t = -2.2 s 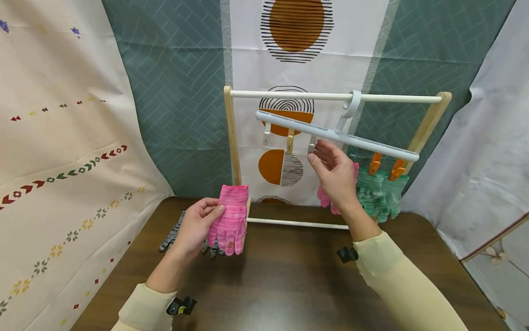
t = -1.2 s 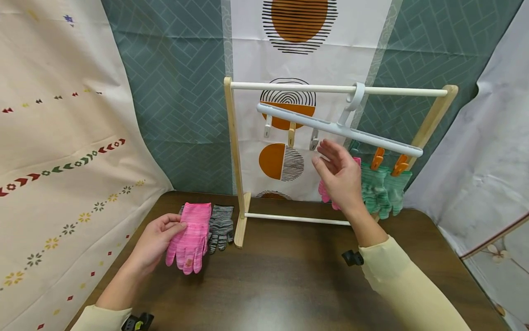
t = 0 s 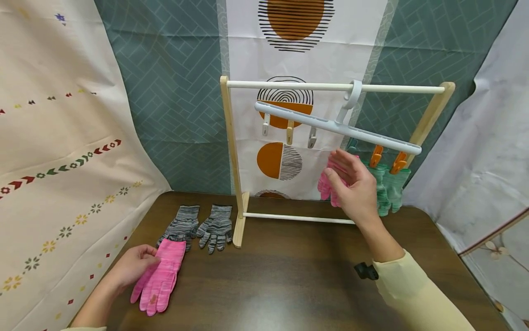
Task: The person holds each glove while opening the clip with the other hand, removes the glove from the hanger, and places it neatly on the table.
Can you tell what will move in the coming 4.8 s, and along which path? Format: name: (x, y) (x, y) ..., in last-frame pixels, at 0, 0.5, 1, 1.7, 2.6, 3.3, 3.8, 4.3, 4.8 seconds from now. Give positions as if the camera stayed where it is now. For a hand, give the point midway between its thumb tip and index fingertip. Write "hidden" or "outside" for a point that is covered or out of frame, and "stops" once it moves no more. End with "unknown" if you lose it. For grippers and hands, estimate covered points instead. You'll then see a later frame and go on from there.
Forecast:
left hand: (157, 258) (150, 263) (150, 248) (193, 209) (237, 192) (271, 191) (278, 194) (282, 193) (301, 182)
right hand: (329, 161) (342, 162) (350, 166) (363, 170) (361, 163) (352, 151) (348, 147) stops

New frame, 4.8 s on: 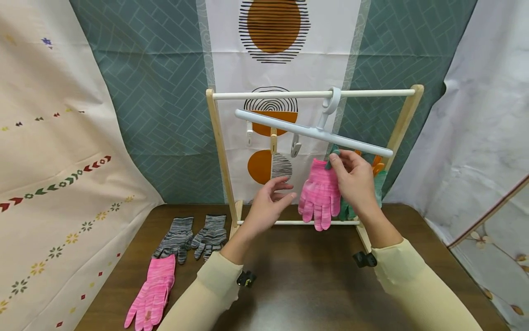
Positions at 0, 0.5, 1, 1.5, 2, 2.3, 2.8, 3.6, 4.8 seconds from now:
pink knit glove: (321, 193) (323, 194) (320, 193) (319, 193) (320, 192) (320, 192) (319, 193) (313, 197) (289, 206)
left hand: (290, 186) (312, 181) (313, 183) (312, 183) (308, 184) (308, 185) (307, 185) (302, 188) (280, 198)

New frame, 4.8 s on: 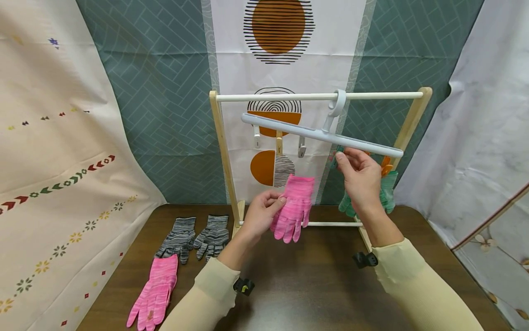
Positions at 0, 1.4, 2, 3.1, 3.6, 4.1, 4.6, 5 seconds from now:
pink knit glove: (293, 209) (268, 221) (250, 231) (231, 244) (223, 256) (213, 270) (210, 283) (211, 288)
left hand: (283, 199) (256, 214) (238, 223) (216, 241) (208, 252) (200, 264) (199, 275) (196, 280)
right hand: (338, 151) (341, 151) (341, 154) (344, 165) (346, 171) (347, 174) (353, 177) (361, 175)

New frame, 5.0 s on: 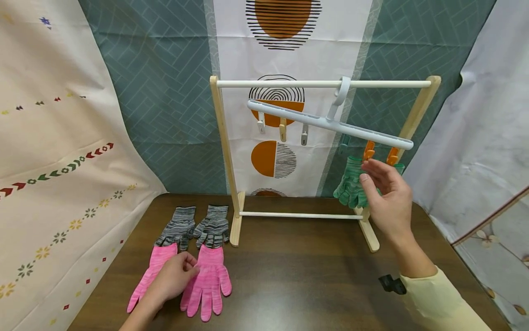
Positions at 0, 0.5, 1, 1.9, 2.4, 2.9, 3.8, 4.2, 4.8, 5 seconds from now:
left hand: (196, 269) (194, 269) (201, 249) (234, 223) (246, 222) (252, 223) (283, 207) (294, 201) (316, 187) (324, 182)
right hand: (364, 167) (371, 167) (375, 163) (370, 159) (366, 156) (363, 155) (361, 153) stops

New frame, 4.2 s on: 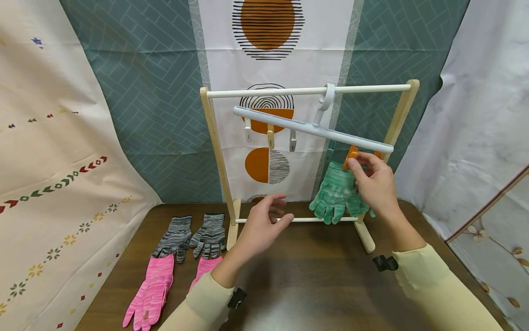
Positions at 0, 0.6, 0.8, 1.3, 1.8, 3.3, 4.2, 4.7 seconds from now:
green knit glove: (333, 193) (333, 193) (333, 193) (334, 198) (331, 202) (320, 207) (302, 213) (294, 216)
left hand: (288, 206) (309, 191) (316, 186) (324, 186) (325, 189) (316, 194) (298, 199) (290, 204)

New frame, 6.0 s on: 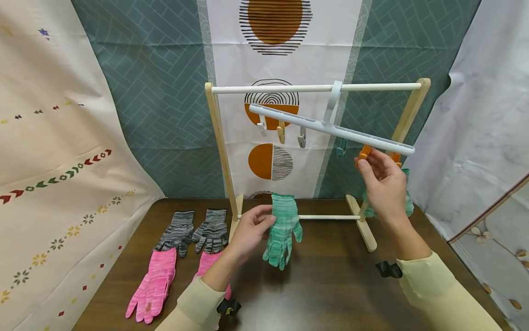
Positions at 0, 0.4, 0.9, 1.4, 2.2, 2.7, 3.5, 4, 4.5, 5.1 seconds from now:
green knit glove: (283, 230) (276, 241) (267, 257) (260, 266) (258, 274) stops
left hand: (273, 213) (268, 224) (260, 239) (251, 246) (245, 255) (244, 255) (241, 243) (249, 232) (268, 219) (287, 209)
right hand: (362, 154) (364, 155) (364, 158) (366, 163) (383, 173) (396, 175) (409, 164) (401, 161) (395, 159) (387, 158)

